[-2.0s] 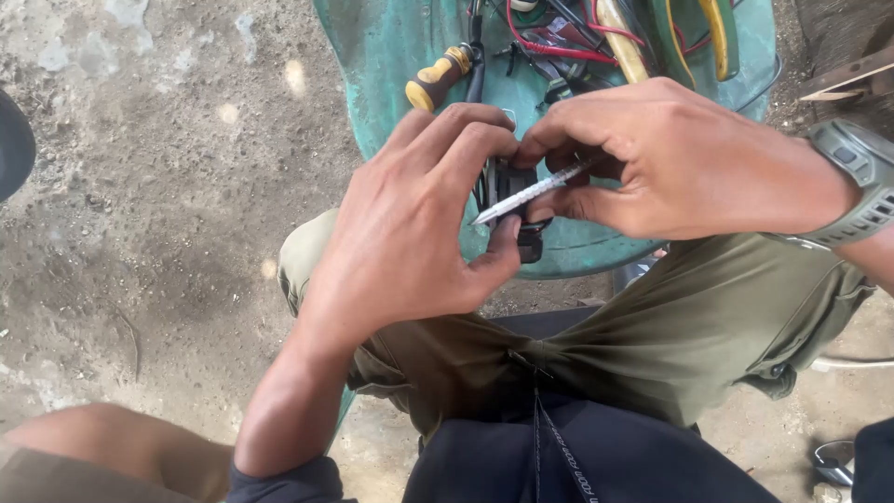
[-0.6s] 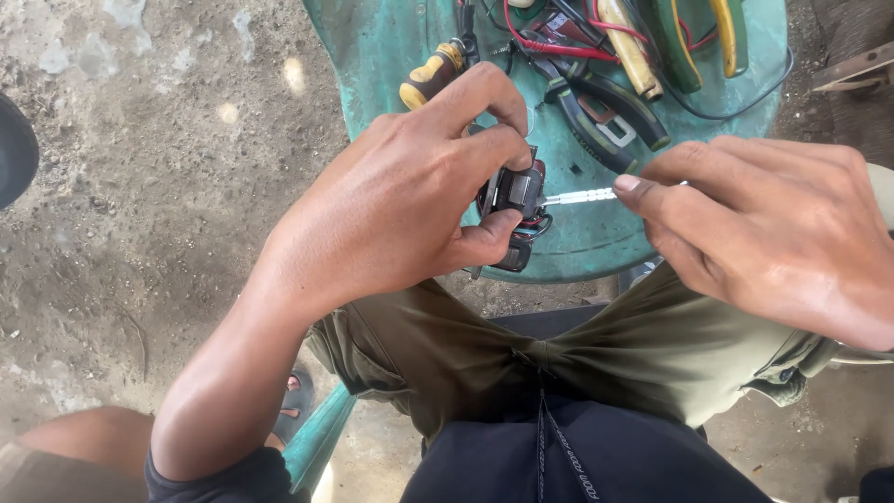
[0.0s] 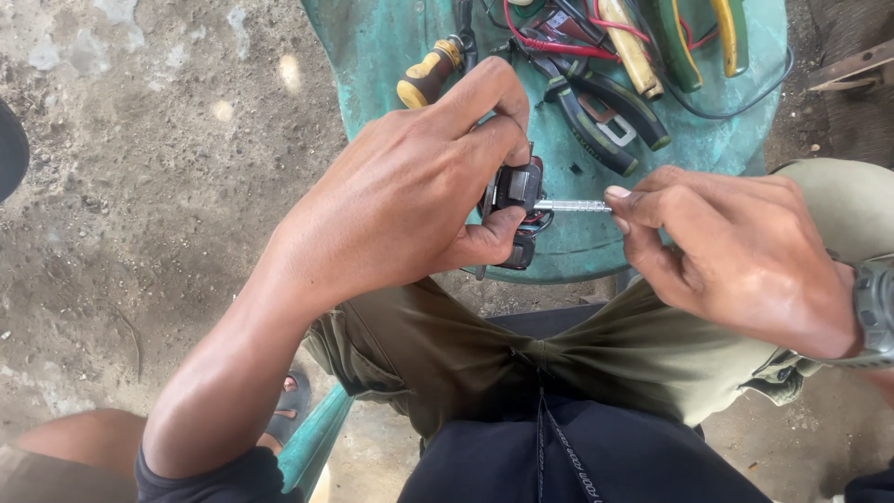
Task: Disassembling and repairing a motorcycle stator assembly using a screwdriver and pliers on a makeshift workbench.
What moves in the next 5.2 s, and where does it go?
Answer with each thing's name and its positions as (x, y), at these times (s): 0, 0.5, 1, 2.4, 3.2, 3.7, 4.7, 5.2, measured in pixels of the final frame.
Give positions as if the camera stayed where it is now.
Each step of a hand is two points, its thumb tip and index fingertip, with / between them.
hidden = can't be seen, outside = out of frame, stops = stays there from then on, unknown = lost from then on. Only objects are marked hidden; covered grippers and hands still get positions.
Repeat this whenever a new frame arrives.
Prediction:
round stator assembly with copper coils: (517, 204) (523, 204) (529, 204) (535, 201) (540, 196) (545, 207) (523, 211) (521, 204)
long thin metal tool: (594, 207) (597, 209) (598, 203) (609, 213) (612, 212) (592, 245) (575, 253) (568, 251)
small black rectangular plastic frame: (520, 186) (526, 190) (529, 190) (548, 178) (549, 170) (558, 182) (530, 189) (529, 187)
left hand: (520, 208)/(493, 171) (517, 211)/(503, 168) (516, 210)/(500, 173) (543, 258)/(518, 168) (571, 276)/(524, 146) (579, 261)/(535, 155) (554, 260)/(514, 162) (521, 222)/(513, 160)
right hand: (639, 209)/(633, 208) (633, 216)/(659, 242) (626, 201)/(659, 240) (632, 214)/(657, 248) (654, 232)/(660, 225) (626, 276)/(623, 266) (608, 278)/(601, 286) (585, 271)/(597, 310)

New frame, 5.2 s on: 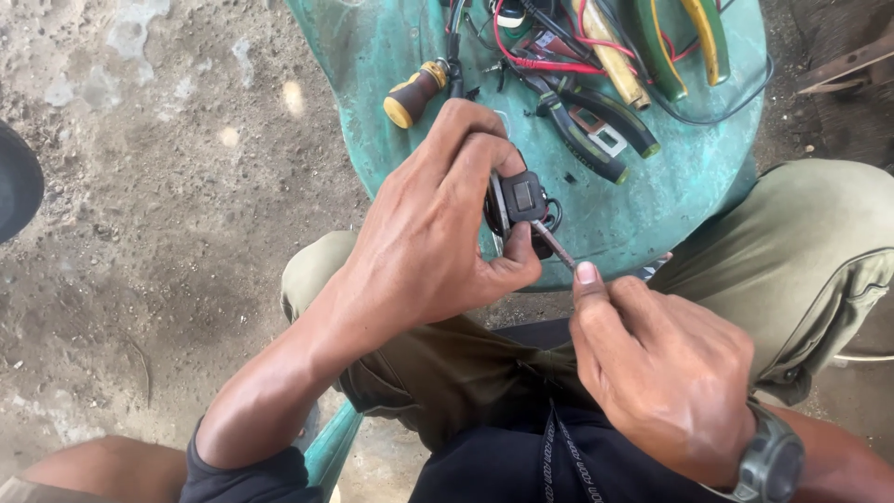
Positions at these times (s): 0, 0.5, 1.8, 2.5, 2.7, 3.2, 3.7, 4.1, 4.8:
round stator assembly with copper coils: (517, 212) (524, 218) (501, 219) (507, 224) (509, 229) (511, 226) (487, 189) (485, 184) (496, 184)
long thin metal tool: (564, 256) (644, 221) (588, 201) (568, 230) (569, 232) (574, 222) (550, 131) stops
small black rectangular plastic frame: (524, 196) (535, 205) (480, 251) (488, 275) (494, 281) (491, 270) (442, 154) (435, 132) (428, 153)
left hand: (517, 229)/(507, 171) (526, 227)/(526, 174) (485, 272)/(465, 229) (477, 302)/(473, 247) (484, 302)/(479, 251) (483, 288)/(475, 245) (433, 184)/(424, 125) (422, 164)/(422, 124) (414, 171)/(428, 134)
right hand: (582, 274)/(596, 312) (647, 242)/(660, 218) (569, 252)/(564, 181) (610, 235)/(577, 205) (613, 238)/(583, 206) (613, 222)/(592, 191) (522, 194)/(516, 110) (537, 187)/(530, 114) (541, 179)/(530, 109)

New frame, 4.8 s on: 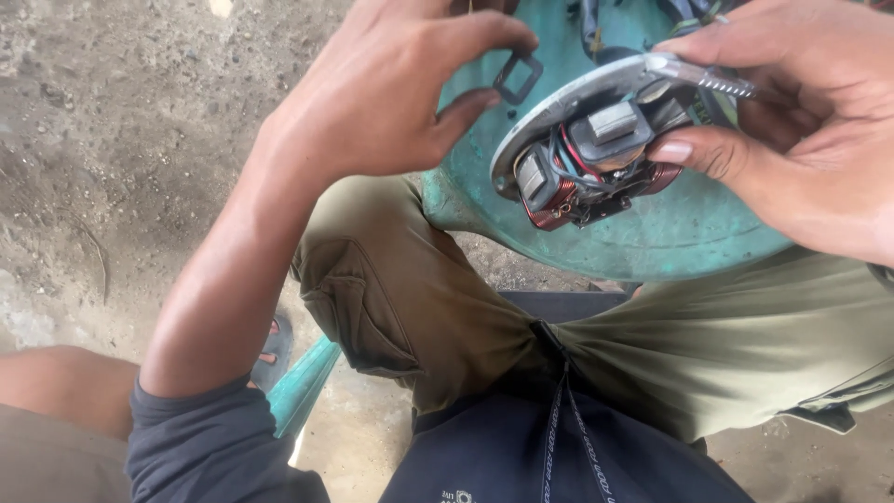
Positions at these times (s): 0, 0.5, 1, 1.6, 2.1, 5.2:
round stator assembly with copper coils: (598, 140) (629, 162) (653, 174) (658, 184) (663, 183) (615, 132)
long thin metal tool: (712, 81) (727, 99) (727, 177) (815, 179) (747, 170) hidden
left hand: (491, 99)/(526, 49) (618, 155)/(655, 72) (610, 159)/(665, 101) (620, 162)/(678, 105) (630, 152)/(685, 94) (621, 140)/(641, 37)
right hand: (665, 146)/(686, 42) (669, 170)/(688, 78) (830, 159)/(761, 149) (868, 173)/(750, 163) (840, 146)/(774, 145) unknown

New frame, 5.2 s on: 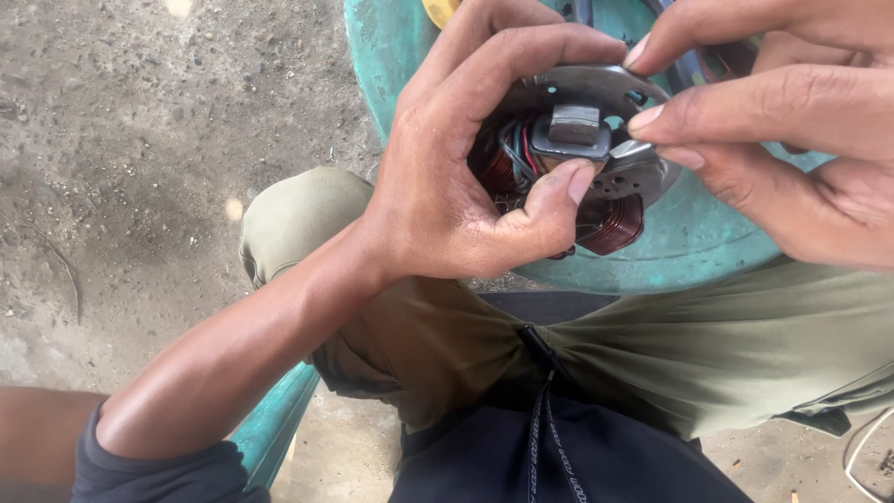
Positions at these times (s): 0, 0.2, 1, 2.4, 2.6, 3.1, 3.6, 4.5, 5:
round stator assembly with copper coils: (580, 156) (579, 158) (571, 160) (582, 165) (584, 166) (603, 179) (601, 188) (559, 205) (569, 184)
long thin metal tool: hidden (628, 149) (621, 145) (634, 149) (635, 149) (669, 163) outside (689, 171) (702, 149)
left hand: (586, 165)/(604, 48) (586, 163)/(601, 47) (581, 164)/(593, 48) (598, 170)/(610, 50) (599, 172)/(612, 52) (620, 187)/(628, 62) (630, 209)/(612, 74) (580, 233)/(521, 117) (587, 208)/(537, 76)

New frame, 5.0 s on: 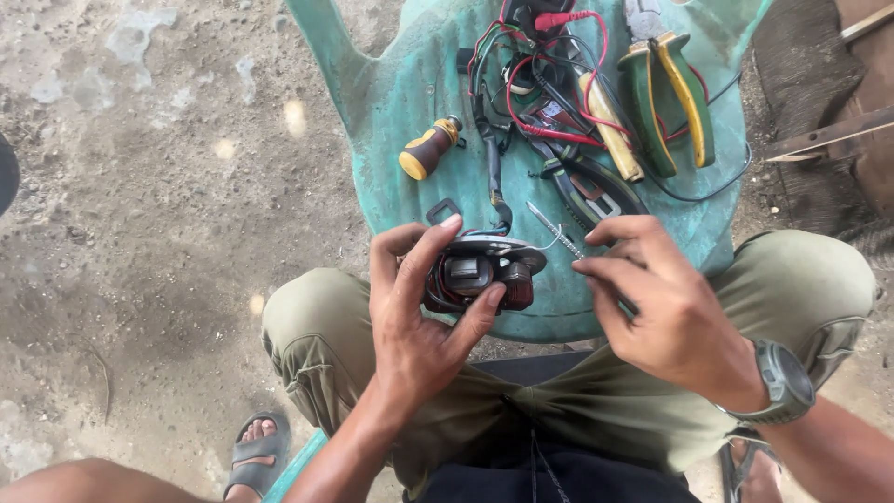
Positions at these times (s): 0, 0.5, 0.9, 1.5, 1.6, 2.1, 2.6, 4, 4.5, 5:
round stator assembly with copper coils: (479, 274) (474, 256) (473, 257) (465, 265) stops
long thin metal tool: (570, 245) (620, 246) (668, 247) (628, 315) (623, 319) (620, 325) (610, 329) (606, 341) (600, 343) (598, 340)
left hand: (496, 286)/(450, 222) (487, 266)/(430, 207) (492, 266)/(420, 207) (487, 278)/(422, 220) (486, 277)/(421, 219) (491, 281)/(422, 222) stops
right hand: (591, 281)/(579, 264) (647, 260)/(642, 256) (636, 264)/(600, 250) (544, 286)/(582, 273) (538, 284)/(563, 273) (535, 290)/(555, 281) (529, 290)/(546, 283) (540, 297)/(559, 296) stops

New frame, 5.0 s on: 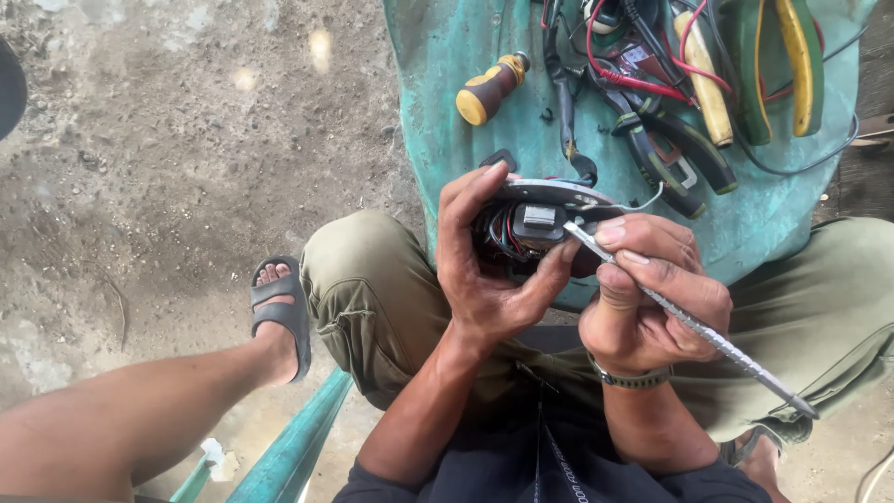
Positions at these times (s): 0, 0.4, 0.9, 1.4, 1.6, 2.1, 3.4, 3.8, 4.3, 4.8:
round stator assembly with copper coils: (542, 226) (550, 227) (553, 228) (556, 230) (555, 230) (551, 232) (563, 232) (568, 235) (574, 229) (563, 227)
long thin metal tool: (690, 320) (713, 318) (701, 316) (722, 318) (720, 318) (713, 319) (684, 348) (670, 363) (658, 367) (637, 347)
left hand: (570, 246)/(496, 172) (574, 243)/(503, 171) (544, 261)/(508, 171) (539, 243)/(512, 175) (540, 243)/(512, 175) (540, 245)/(511, 178) (564, 252)/(516, 192) (576, 279)/(522, 207) (554, 289)/(531, 205) (554, 284)/(522, 210)
right hand: (619, 269)/(644, 268) (633, 267)/(653, 263) (625, 267)/(645, 268) (640, 272)/(664, 269) (638, 272)/(658, 267) (636, 271)/(659, 270) (615, 297)/(638, 294) (607, 305)/(633, 302) (593, 303)/(619, 302) (590, 296)/(614, 302)

